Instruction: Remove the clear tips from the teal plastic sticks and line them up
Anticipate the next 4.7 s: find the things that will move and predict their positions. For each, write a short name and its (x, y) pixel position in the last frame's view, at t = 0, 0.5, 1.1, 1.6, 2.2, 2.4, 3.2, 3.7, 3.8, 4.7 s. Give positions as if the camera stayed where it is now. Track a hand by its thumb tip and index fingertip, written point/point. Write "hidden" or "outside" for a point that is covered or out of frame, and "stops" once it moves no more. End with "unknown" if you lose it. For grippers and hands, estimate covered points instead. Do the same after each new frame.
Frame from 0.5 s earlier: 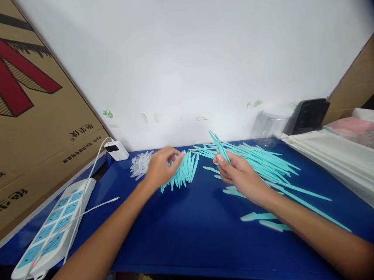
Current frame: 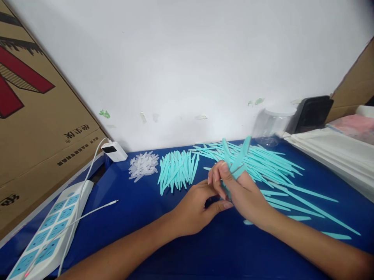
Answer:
small bunch of teal plastic sticks: (234, 167) (223, 172) (214, 170) (208, 169) (207, 177) (205, 180) (166, 160) (167, 164) (167, 165) hidden
left hand: (231, 203)/(225, 206) (223, 193)/(227, 205) (216, 184)/(224, 186) (208, 180)/(208, 197) (218, 185)/(224, 192) (218, 186)/(221, 194) (164, 161)/(160, 162) (167, 164)/(163, 170) (168, 164)/(163, 169) (171, 158)/(165, 159)
right hand: (221, 164)/(215, 185) (211, 171)/(208, 189) (206, 175)/(196, 175) (205, 178)/(195, 178) (202, 186)/(198, 192) (202, 190)/(198, 195) (208, 178)/(203, 169) (209, 179)/(202, 175) (209, 180)/(202, 176) (220, 181)/(224, 176)

